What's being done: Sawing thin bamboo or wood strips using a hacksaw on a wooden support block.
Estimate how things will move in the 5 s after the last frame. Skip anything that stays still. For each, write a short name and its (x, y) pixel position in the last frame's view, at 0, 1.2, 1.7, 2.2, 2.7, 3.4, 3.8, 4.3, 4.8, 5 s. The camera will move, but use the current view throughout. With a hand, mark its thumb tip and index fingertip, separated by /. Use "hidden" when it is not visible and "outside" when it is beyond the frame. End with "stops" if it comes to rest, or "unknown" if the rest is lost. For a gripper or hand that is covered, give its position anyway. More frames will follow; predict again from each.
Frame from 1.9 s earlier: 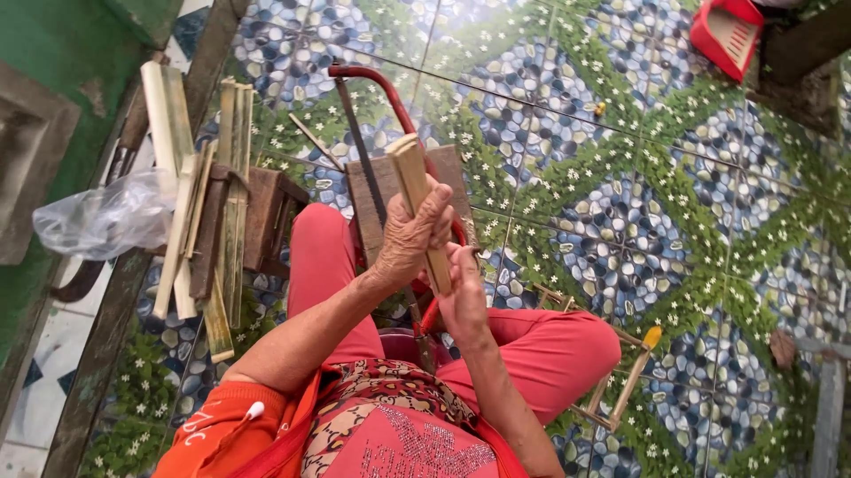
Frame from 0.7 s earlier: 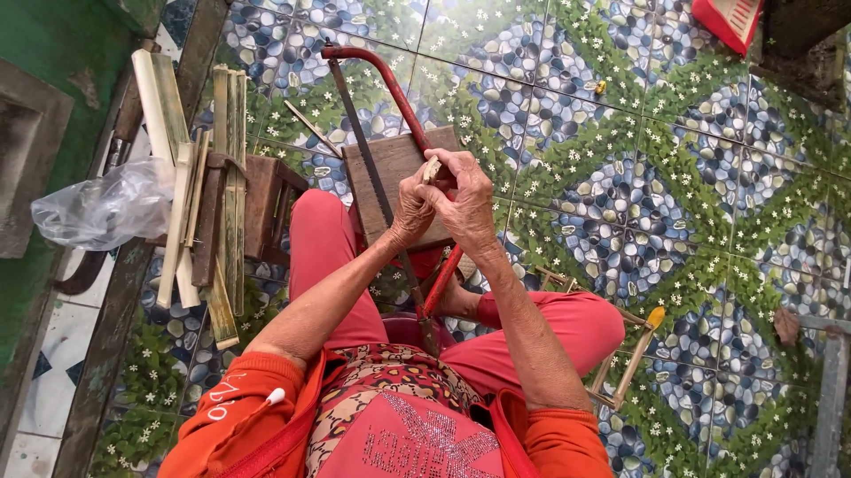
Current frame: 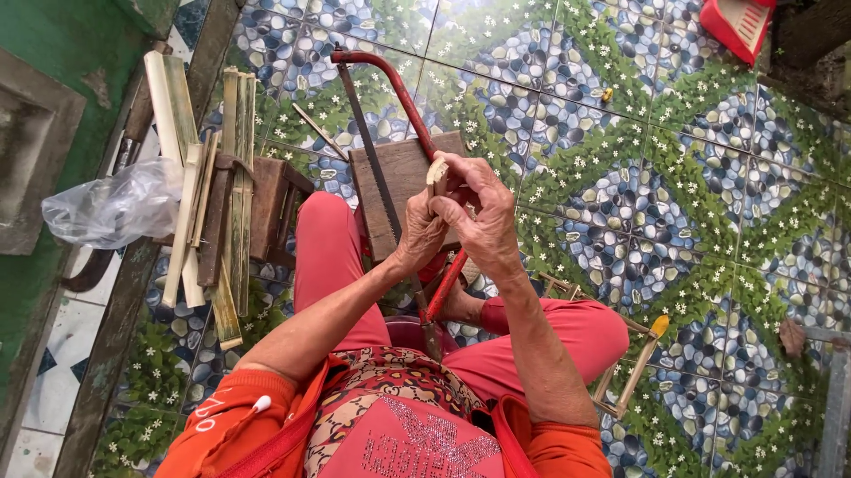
bundle of short bamboo strips: (435, 190) (341, 185) (335, 181) (341, 171) (350, 162) (369, 173) (425, 201) (492, 271) stops
left hand: (467, 205)/(468, 182) (302, 125)/(313, 154) (302, 117)/(312, 149) (313, 103)/(325, 134) (329, 93)/(348, 125) (368, 132)/(384, 166) (455, 184)/(455, 202) (525, 285)/(517, 269) (532, 273)/(508, 278) (533, 273)/(504, 284)
right hand: (425, 197)/(440, 147) (422, 242)/(415, 208) (409, 257)/(406, 213) (422, 260)/(413, 223) (429, 273)/(431, 240) (446, 282)/(446, 251) (455, 282)/(438, 271) (489, 247)/(474, 260) (485, 251)/(469, 263) (497, 274)/(482, 284)

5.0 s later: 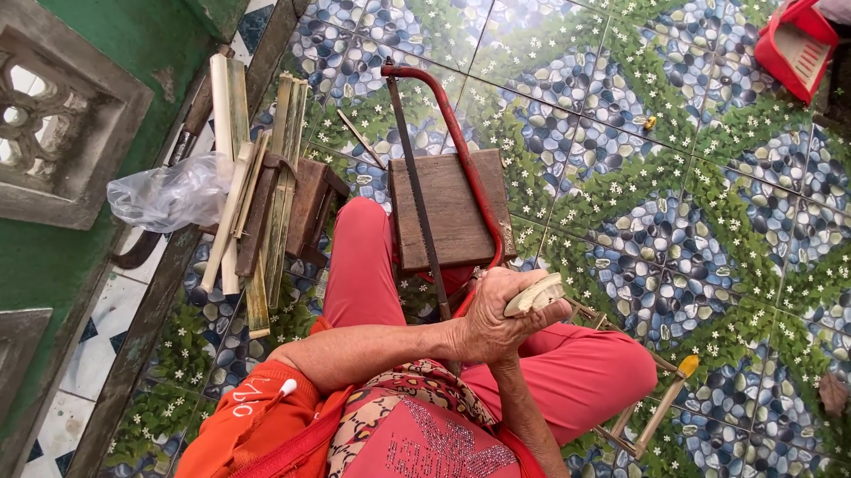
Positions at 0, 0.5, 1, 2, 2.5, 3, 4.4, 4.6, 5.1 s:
bundle of short bamboo strips: (523, 301) (511, 320) (511, 301) (500, 226) (462, 217) (417, 215) (455, 229) stops
red-framed hacksaw: (445, 200) (445, 200) (445, 200) (445, 200) (445, 200) (461, 214) (744, 303) (746, 304) (736, 298)
left hand: (569, 305)/(538, 312) (569, 323)/(545, 326) (539, 308)/(530, 293) (491, 238)/(498, 209) (443, 255)/(430, 236) (403, 247)/(388, 233) (449, 243)/(447, 224) stops
right hand: (526, 298)/(510, 306) (531, 291)/(508, 301) (554, 310)/(522, 266) (498, 225)/(516, 203) (483, 286)/(498, 284) (472, 295)/(473, 296) (669, 388)/(665, 382) stops

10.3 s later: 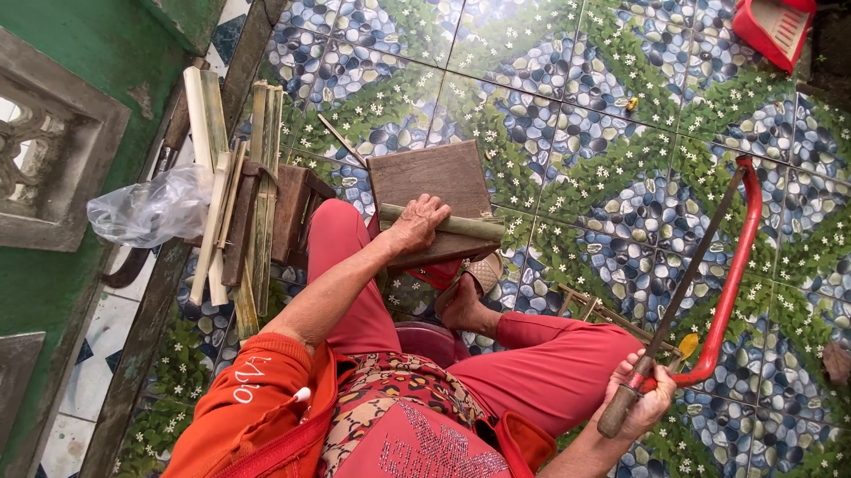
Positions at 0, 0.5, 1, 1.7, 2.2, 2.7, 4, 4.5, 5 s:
bundle of short bamboo strips: (441, 223) (441, 227) (441, 224) (443, 224) (443, 223) (444, 225) (429, 202) (339, 168) (421, 167)
red-framed hacksaw: (709, 280) (706, 280) (707, 281) (707, 281) (706, 281) (705, 282) (702, 278) (488, 201) (443, 211)
left hand: (431, 227)/(444, 217) (435, 230)/(448, 224) (434, 228)/(444, 218) (449, 231)/(456, 226) (446, 229)/(458, 214) (448, 231)/(459, 213) (429, 207)/(444, 207) (352, 175)/(352, 152) (419, 180)/(419, 162)
right hand: (660, 367)/(658, 360) (659, 366)/(651, 355) (661, 367)/(657, 360) (662, 367)/(657, 362) (661, 366)/(654, 359) (661, 366)/(657, 362) (651, 363)/(651, 361) (485, 292)/(496, 289) (455, 295)/(459, 294)

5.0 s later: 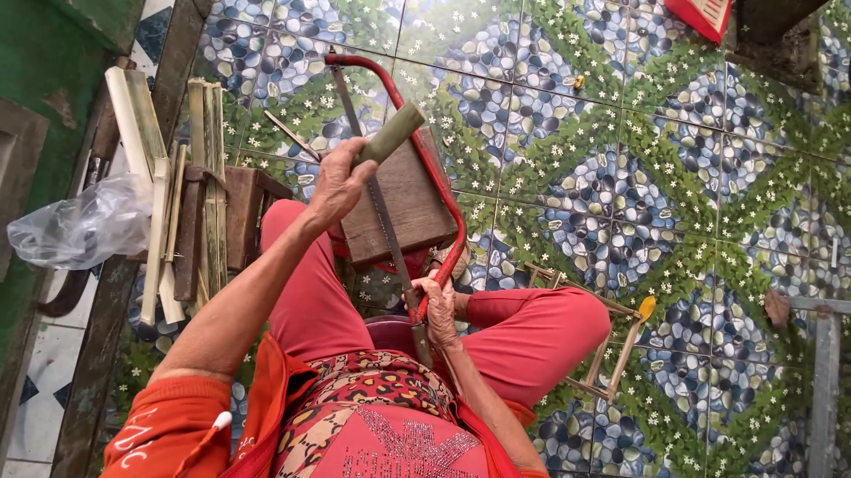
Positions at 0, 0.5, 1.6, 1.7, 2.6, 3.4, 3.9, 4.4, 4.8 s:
bundle of short bamboo strips: (375, 150) (430, 162) (409, 186) (412, 186) (454, 187) (445, 194) (443, 195) stops
left hand: (375, 164)/(372, 145) (436, 170)/(438, 158) (433, 192)/(430, 179) (435, 193)/(429, 186) (447, 210)/(444, 198) (457, 209)/(448, 204) (447, 210)/(448, 203) (445, 212)/(446, 204) (444, 214)/(449, 196)
right hand: (424, 278)/(428, 277) (414, 278)/(420, 274) (408, 178)/(418, 144) (408, 181)/(412, 157) (464, 177)/(467, 159) (434, 188)/(447, 173) (432, 193)/(439, 180) stops

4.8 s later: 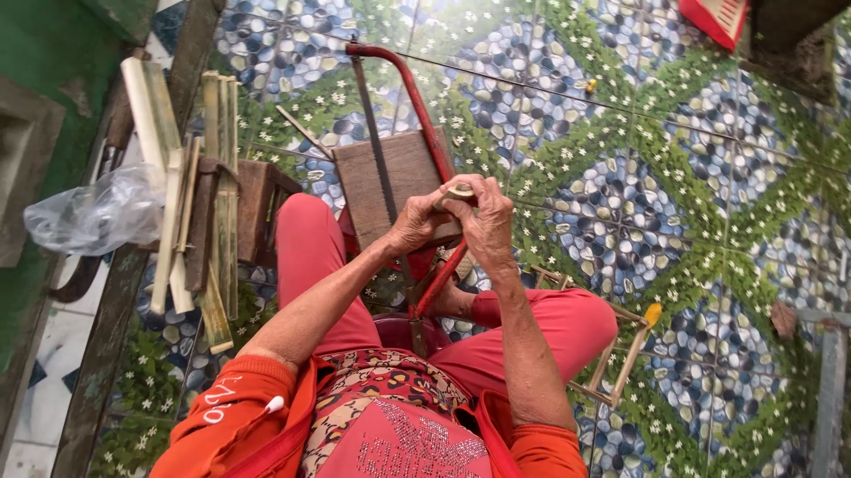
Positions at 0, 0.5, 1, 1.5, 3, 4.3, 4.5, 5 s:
left hand: (454, 216)/(459, 198) (458, 215)/(467, 176) (461, 212)/(469, 180) (464, 207)/(464, 204) (454, 199)/(458, 201) (444, 210)/(449, 203) (444, 209)/(449, 201) (462, 231)/(466, 227)
right hand: (441, 199)/(447, 184) (450, 198)/(455, 186) (449, 200)/(457, 192) (447, 192)/(452, 178) (420, 206)/(448, 162) (427, 196)/(441, 185) (427, 194)/(442, 184) (449, 202)/(460, 188)

